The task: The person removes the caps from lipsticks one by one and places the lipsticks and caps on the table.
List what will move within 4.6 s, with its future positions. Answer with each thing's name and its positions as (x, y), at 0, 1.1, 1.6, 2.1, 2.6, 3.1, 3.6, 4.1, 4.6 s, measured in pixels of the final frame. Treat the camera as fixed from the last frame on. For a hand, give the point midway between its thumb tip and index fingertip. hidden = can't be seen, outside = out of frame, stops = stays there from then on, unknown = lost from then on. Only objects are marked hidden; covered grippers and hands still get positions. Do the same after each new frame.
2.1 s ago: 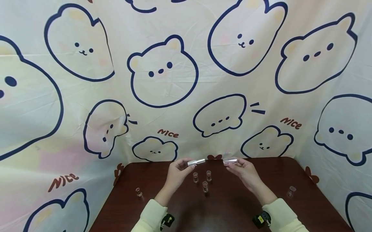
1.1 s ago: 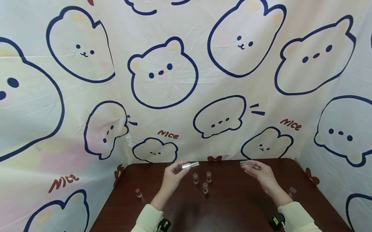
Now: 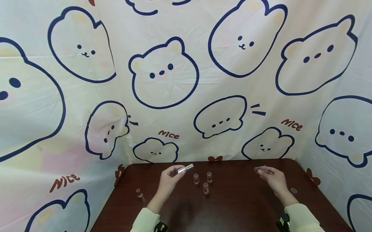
silver lipstick tube: (185, 168) (176, 178) (169, 181) (165, 185) (158, 189) (145, 188) (132, 189) (126, 194) (127, 196)
clear lipstick cap: (260, 169) (265, 174) (268, 175) (272, 177) (273, 178) (274, 180) stops
left hand: (181, 170) (171, 180) (166, 185) (162, 188) (154, 192) (142, 191) (130, 190) (124, 195) (125, 199)
right hand: (256, 169) (264, 175) (266, 177) (268, 179) (269, 180) (270, 183) stops

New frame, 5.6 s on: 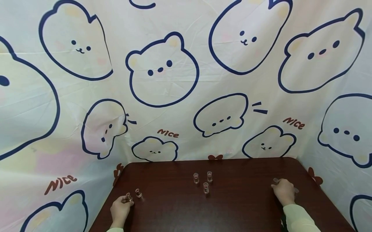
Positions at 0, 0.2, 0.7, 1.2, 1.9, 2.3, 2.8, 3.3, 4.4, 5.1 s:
right hand: (269, 187) (269, 187) (269, 187) (271, 176) (242, 169) (225, 175) (209, 185) (202, 189) (201, 190) (201, 184)

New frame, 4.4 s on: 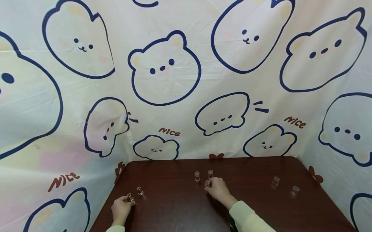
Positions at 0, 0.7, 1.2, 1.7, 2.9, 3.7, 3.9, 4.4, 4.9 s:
silver lipstick tube: (207, 188) (208, 181) (210, 176) (212, 169) (216, 159) stops
clear lipstick cap: (208, 184) (211, 178) (215, 174) (218, 168) (223, 158) stops
left hand: (129, 201) (128, 201) (129, 201) (129, 201) (129, 201) (126, 190) (129, 185) (146, 172) (169, 164)
right hand: (202, 188) (203, 182) (206, 177) (211, 169) (216, 159) stops

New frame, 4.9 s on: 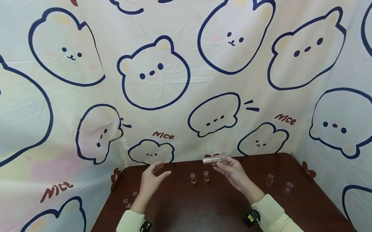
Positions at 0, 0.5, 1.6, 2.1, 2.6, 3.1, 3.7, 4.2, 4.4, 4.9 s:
silver lipstick tube: (211, 160) (209, 161) (206, 164) (207, 165) (206, 165) (206, 165) (205, 167) stops
clear lipstick cap: (218, 159) (216, 160) (213, 163) (213, 164) (213, 164) (213, 165) (212, 165) (213, 167) (213, 167) (216, 167)
left hand: (163, 167) (181, 165) (201, 166) (202, 166) (201, 166) (201, 166) (200, 168) stops
right hand: (212, 160) (210, 161) (207, 164) (207, 164) (207, 165) (206, 165) (206, 166) stops

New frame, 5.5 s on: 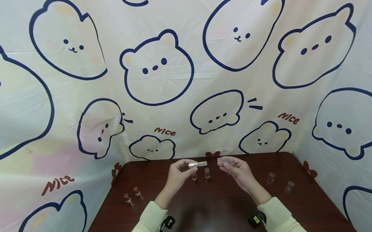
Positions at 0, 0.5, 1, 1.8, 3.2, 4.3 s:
silver lipstick tube: (198, 164) (194, 164) (192, 166) (188, 168) (179, 171) (173, 170)
clear lipstick cap: (224, 162) (226, 163) (231, 164) (239, 165) (254, 168) (257, 169)
left hand: (192, 165) (189, 166) (187, 167) (183, 169) (175, 174) (170, 172)
right hand: (218, 161) (221, 162) (225, 163) (234, 164) (250, 169) (252, 173)

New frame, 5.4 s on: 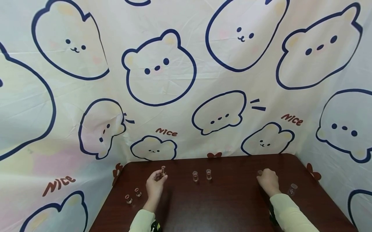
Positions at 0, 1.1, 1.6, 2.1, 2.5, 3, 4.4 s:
silver lipstick tube: (164, 171) (156, 179) (157, 181) stops
left hand: (161, 173) (153, 180) (154, 183) stops
right hand: (256, 178) (258, 181) (257, 181) (257, 182) (257, 184) (250, 183) (211, 175)

